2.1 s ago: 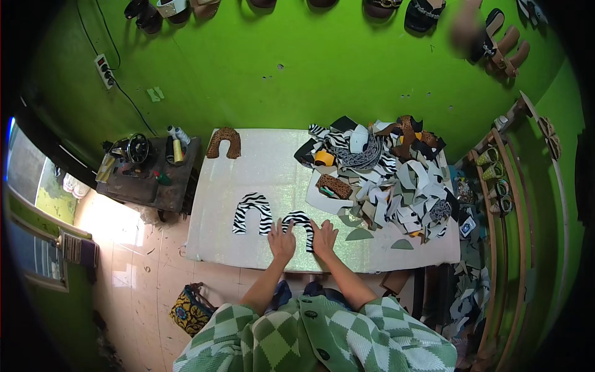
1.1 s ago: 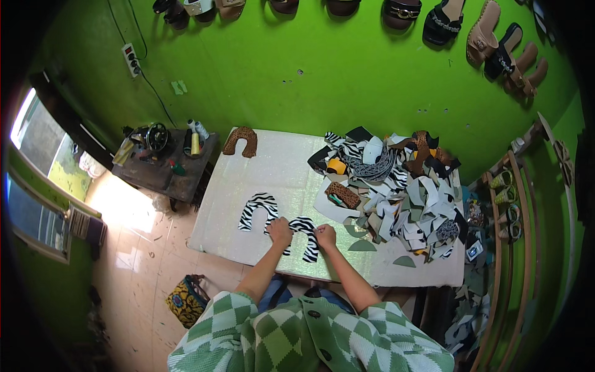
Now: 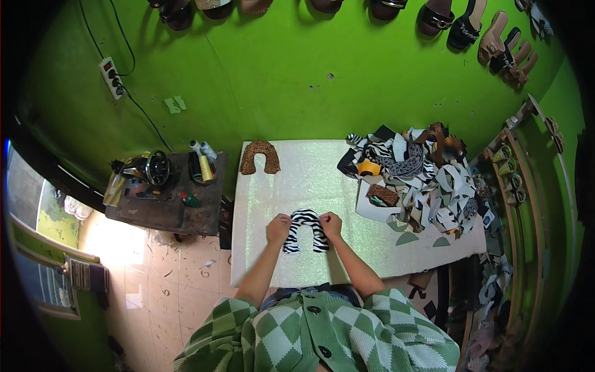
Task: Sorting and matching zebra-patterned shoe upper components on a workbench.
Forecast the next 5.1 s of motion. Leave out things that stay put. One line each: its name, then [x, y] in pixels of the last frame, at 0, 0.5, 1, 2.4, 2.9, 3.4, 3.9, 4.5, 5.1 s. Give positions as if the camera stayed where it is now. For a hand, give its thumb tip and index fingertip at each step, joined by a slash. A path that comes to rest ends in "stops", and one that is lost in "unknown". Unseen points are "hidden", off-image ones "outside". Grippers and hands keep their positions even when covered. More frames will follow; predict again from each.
bundle of zebra-print uppers with green tie: hidden hidden hidden hidden hidden hidden [414, 212] [386, 224] [366, 232]
pile of mixed shoe upper cutouts: [414, 177] [414, 177] [414, 177] [419, 180] [422, 180] [430, 180] [422, 180] stops
left hand: [291, 222]/[288, 221] [292, 234]/[295, 222] [299, 233]/[298, 221] [418, 215]/[413, 203] [410, 195]/[407, 194] [416, 152]/[412, 149] [386, 228]/[386, 224] [379, 210]/[378, 209] [343, 246]/[341, 224]
right hand: [319, 219]/[321, 219] [314, 232]/[313, 220] [332, 231]/[328, 216] [430, 212]/[430, 207] [456, 186]/[457, 179] [461, 164]/[475, 152] [429, 223]/[432, 205] [438, 200]/[449, 189] [380, 252]/[378, 239]

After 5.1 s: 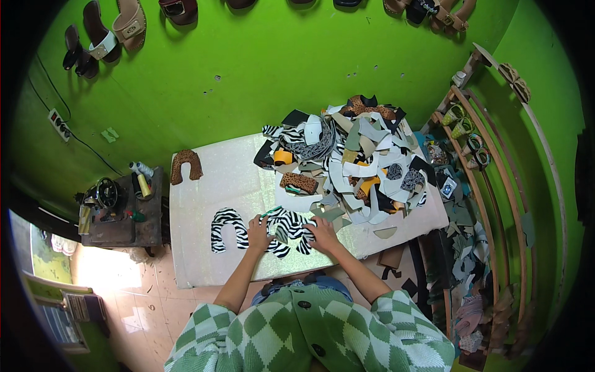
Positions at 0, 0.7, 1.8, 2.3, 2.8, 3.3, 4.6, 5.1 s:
large black U-shaped shoe upper: hidden hidden hidden hidden hidden [383, 83] [333, 125] [333, 125]
pile of mixed shoe upper cutouts: [346, 163] [347, 159] [345, 153] [345, 151] [344, 154] [338, 148] [341, 156] [341, 156]
left hand: [274, 239]/[266, 217] [275, 242]/[277, 225] [254, 213]/[249, 202] [268, 179]/[267, 167] [291, 181]/[290, 168] [279, 176]/[278, 166] [290, 207]/[288, 198] [280, 216]/[281, 203]
right hand: [312, 241]/[305, 228] [356, 181]/[360, 166] [317, 167]/[318, 166] [342, 134]/[341, 130] [349, 114]/[354, 112] [354, 98]/[358, 100] [295, 212]/[295, 205] [291, 212]/[290, 203]

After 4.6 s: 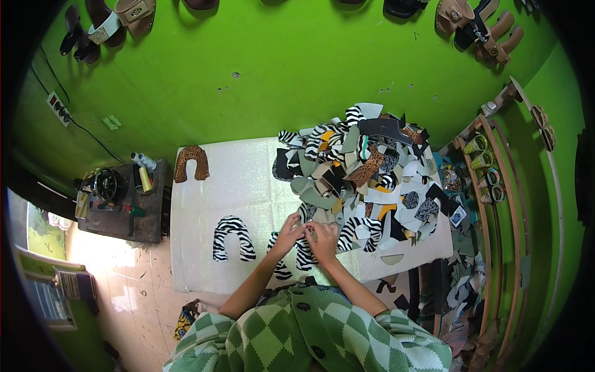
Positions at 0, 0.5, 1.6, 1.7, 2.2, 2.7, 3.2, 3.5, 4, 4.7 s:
zebra-print U-shaped shoe upper: [305, 228] [294, 226] [290, 234] stops
left hand: [302, 225]/[301, 214] [290, 231]/[293, 218] [278, 238]/[277, 232] [277, 235]/[276, 229] [280, 238]/[275, 231] stops
right hand: [307, 232]/[308, 226] [303, 231]/[302, 221] [300, 235]/[303, 235] [300, 234]/[302, 233] [301, 236]/[305, 235] [302, 238]/[307, 236] [297, 241]/[308, 239] [289, 242]/[309, 230] [301, 241]/[310, 234] [302, 241]/[310, 235]

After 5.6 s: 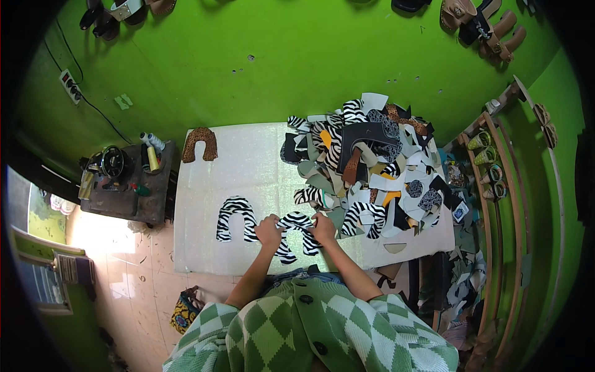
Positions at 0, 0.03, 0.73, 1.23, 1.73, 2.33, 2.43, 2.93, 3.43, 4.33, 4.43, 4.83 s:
zebra-print U-shaped shoe upper: [296, 219] [295, 220] [266, 213] [237, 205] stops
folded zebra-print bundle with green band: [313, 196] [313, 196] [313, 196] [313, 196] [315, 197] [330, 159] [333, 170] hidden hidden hidden hidden hidden
left hand: [283, 229]/[278, 221] [283, 230]/[277, 221] [254, 215]/[252, 213] [226, 210]/[223, 208] [231, 215]/[224, 208] [281, 228]/[277, 212] [285, 234]/[283, 217] [288, 231]/[287, 221] [284, 232]/[282, 225] [284, 224]/[284, 220] [286, 225]/[287, 221] [283, 220]/[283, 216]
right hand: [308, 230]/[314, 220] [308, 230]/[315, 220] [283, 216]/[283, 216] [252, 211]/[256, 210] [300, 200]/[307, 188] [338, 174]/[341, 171] [343, 178]/[346, 171] [373, 211]/[376, 201] [318, 204]/[316, 194] [331, 201]/[327, 191] [320, 204]/[314, 192] [302, 176]/[301, 166]

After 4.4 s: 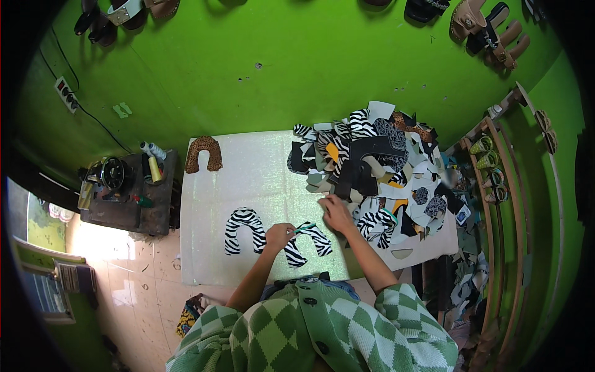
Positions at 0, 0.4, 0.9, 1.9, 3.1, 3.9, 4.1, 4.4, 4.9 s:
left hand: [294, 235]/[294, 231] [291, 230]/[291, 226] [285, 225]/[285, 222] [281, 224]/[281, 219] [312, 226]/[303, 210] [303, 114]/[294, 102] [313, 120]/[300, 99] [324, 150]/[325, 130] [339, 148]/[341, 144]
right hand: [328, 214]/[321, 201] [308, 185]/[307, 175] [311, 180]/[309, 179] [300, 162]/[300, 157] [361, 167]/[354, 160] [453, 104]/[448, 89] [415, 114]/[409, 104] [345, 162]/[350, 140] [372, 139]/[371, 136]

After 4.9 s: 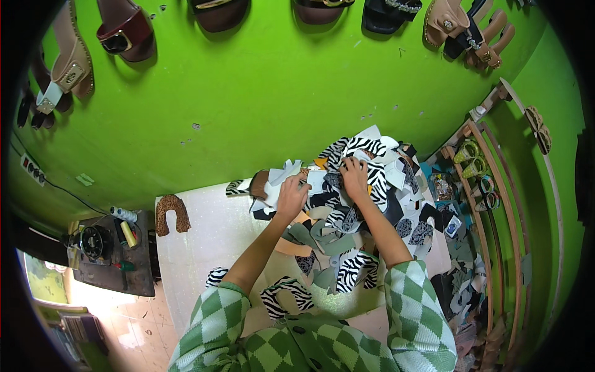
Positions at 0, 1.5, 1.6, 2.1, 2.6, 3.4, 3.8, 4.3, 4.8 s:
left hand: [307, 193]/[309, 188] [270, 281]/[265, 278] [269, 280]/[264, 277] [270, 280]/[265, 276] [268, 282]/[263, 277] [267, 283]/[262, 276] [267, 283]/[263, 276] [268, 286]/[268, 283] [279, 298]/[273, 285]
right hand: [344, 174]/[342, 171] [291, 273]/[293, 271] [291, 274]/[294, 271] [294, 274]/[298, 272] [292, 275]/[297, 272] [291, 276]/[297, 273] [291, 275]/[297, 272] [294, 285]/[289, 280] [292, 290]/[284, 281]

